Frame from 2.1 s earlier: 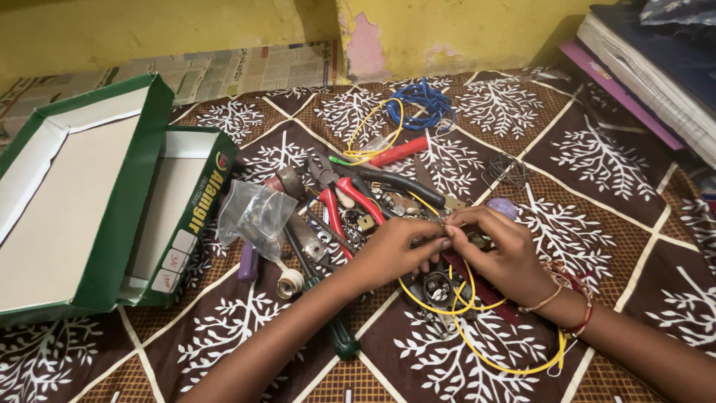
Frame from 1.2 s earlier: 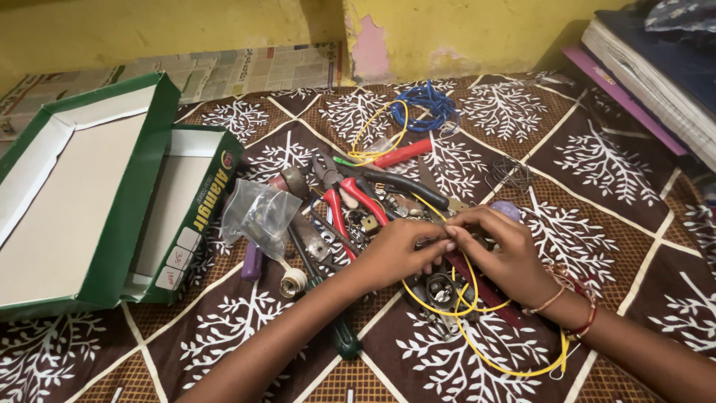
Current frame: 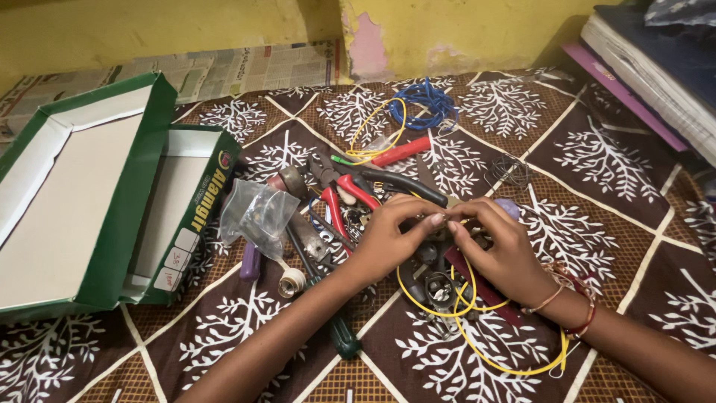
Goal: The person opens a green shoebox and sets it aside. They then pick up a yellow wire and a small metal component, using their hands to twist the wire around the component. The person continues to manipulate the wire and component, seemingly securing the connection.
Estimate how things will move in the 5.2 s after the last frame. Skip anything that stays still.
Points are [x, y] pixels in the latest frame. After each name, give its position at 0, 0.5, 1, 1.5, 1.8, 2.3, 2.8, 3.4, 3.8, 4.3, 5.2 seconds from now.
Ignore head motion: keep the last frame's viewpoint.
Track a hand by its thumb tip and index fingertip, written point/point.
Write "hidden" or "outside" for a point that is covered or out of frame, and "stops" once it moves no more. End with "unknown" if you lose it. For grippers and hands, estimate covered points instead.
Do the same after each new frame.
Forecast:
left hand: [439, 220]/[440, 214] [435, 218]/[436, 212] [436, 221]/[437, 214] [434, 211]/[432, 208] [431, 207]/[432, 208] [438, 221]/[437, 217] [439, 223]/[440, 217] [437, 222]/[435, 217] [436, 225]/[434, 220] [438, 228]/[435, 220] [436, 220]/[435, 217]
right hand: [453, 230]/[453, 213] [455, 228]/[455, 216] [459, 232]/[451, 216] [453, 231]/[455, 213] [452, 230]/[452, 210] [452, 232]/[453, 200] [455, 229]/[454, 210] [457, 230]/[451, 210] [463, 222]/[458, 209] [465, 214]/[452, 204] [515, 192]/[502, 193]

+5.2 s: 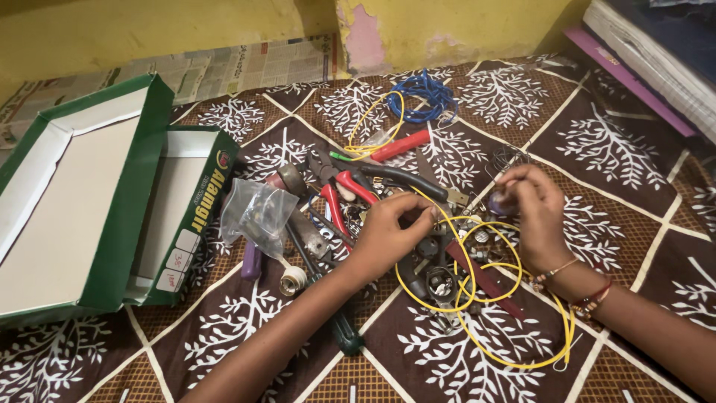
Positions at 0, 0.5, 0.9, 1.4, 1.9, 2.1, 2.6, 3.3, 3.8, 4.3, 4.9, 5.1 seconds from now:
small metal component: [436, 215] [440, 214] [441, 219] [450, 220] [447, 216] [443, 217] [440, 212] [440, 210] [440, 211] [442, 210] stops
left hand: [433, 214]/[432, 211] [434, 214]/[432, 208] [440, 225]/[439, 216] [446, 225]/[442, 218] [435, 222]/[445, 209] [434, 223]/[442, 210] [433, 210]/[438, 204] [431, 209]/[439, 205] [432, 211]/[438, 205] [432, 211]/[433, 206] [441, 223]/[438, 213] [442, 225]/[439, 215]
right hand: [513, 183]/[500, 184] [471, 200]/[465, 189] [448, 230]/[447, 217] [465, 213]/[464, 207] [466, 206]/[466, 202] [454, 217]/[451, 203] [455, 221]/[448, 203] [456, 222]/[446, 206] [457, 223]/[449, 209] [457, 221]/[453, 203] [461, 221]/[456, 209] [460, 221]/[455, 209]

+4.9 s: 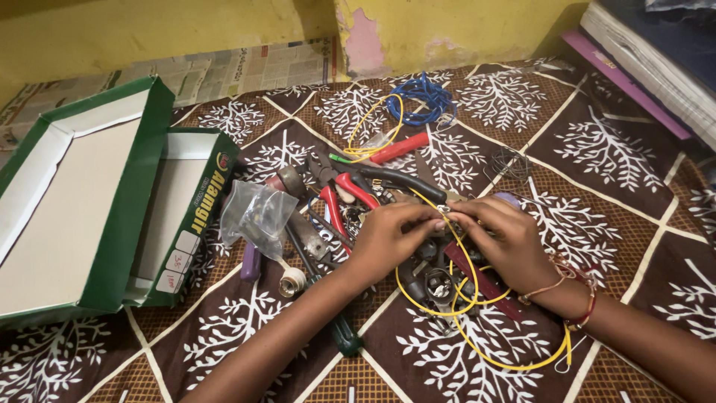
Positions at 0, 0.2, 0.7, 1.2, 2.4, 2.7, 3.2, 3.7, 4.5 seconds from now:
right hand: [461, 222]/[456, 210] [460, 223]/[455, 211] [458, 218]/[455, 204] [462, 222]/[455, 207] [462, 224]/[453, 211] [461, 221]/[455, 211] [467, 208]/[459, 198] [463, 210]/[453, 197] [450, 226]/[454, 219]

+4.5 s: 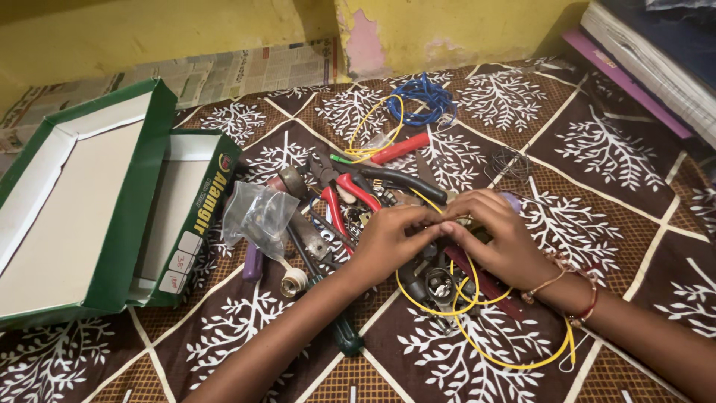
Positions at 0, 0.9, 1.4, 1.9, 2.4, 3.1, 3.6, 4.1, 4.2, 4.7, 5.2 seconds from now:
left hand: [442, 230]/[441, 217] [440, 221]/[437, 207] [435, 217]/[435, 207] [439, 227]/[441, 219] [423, 235]/[448, 213] [441, 236]/[440, 227] [430, 239]/[436, 230] stops
right hand: [450, 225]/[453, 218] [462, 209]/[460, 200] [445, 231]/[446, 205] [451, 227]/[434, 198] [455, 216]/[457, 205] [452, 225]/[456, 215] [443, 226]/[456, 218] [444, 228]/[451, 219] [445, 227]/[451, 218] [443, 226]/[452, 224] [446, 224]/[453, 225]

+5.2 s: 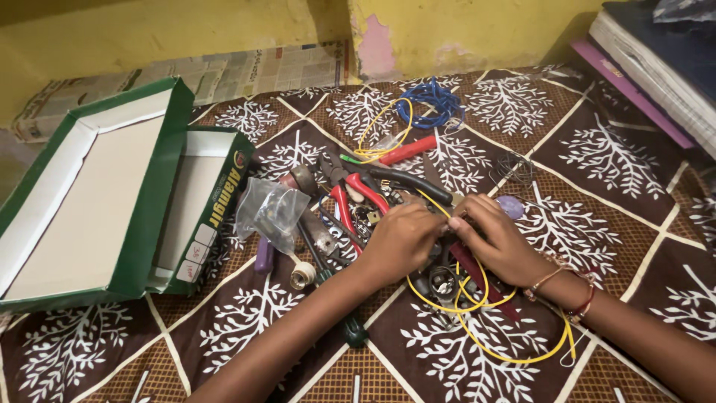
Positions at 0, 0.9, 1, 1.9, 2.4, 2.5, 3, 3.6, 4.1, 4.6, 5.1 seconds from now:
left hand: [434, 234]/[438, 230] [436, 225]/[447, 214] [436, 226]/[445, 216] [434, 225]/[441, 217] [435, 227]/[443, 218] [433, 227]/[441, 218] [436, 230]/[441, 227] [439, 230]/[441, 226] [439, 229]/[440, 230] [436, 230]/[444, 224] [443, 230]/[445, 224]
right hand: [452, 223]/[459, 224] [455, 224]/[447, 215] [455, 224]/[449, 213] [453, 224]/[446, 216] [453, 224]/[446, 215] [453, 225]/[446, 215] [453, 228]/[446, 216] [456, 232]/[443, 225] [456, 225]/[448, 219] stops

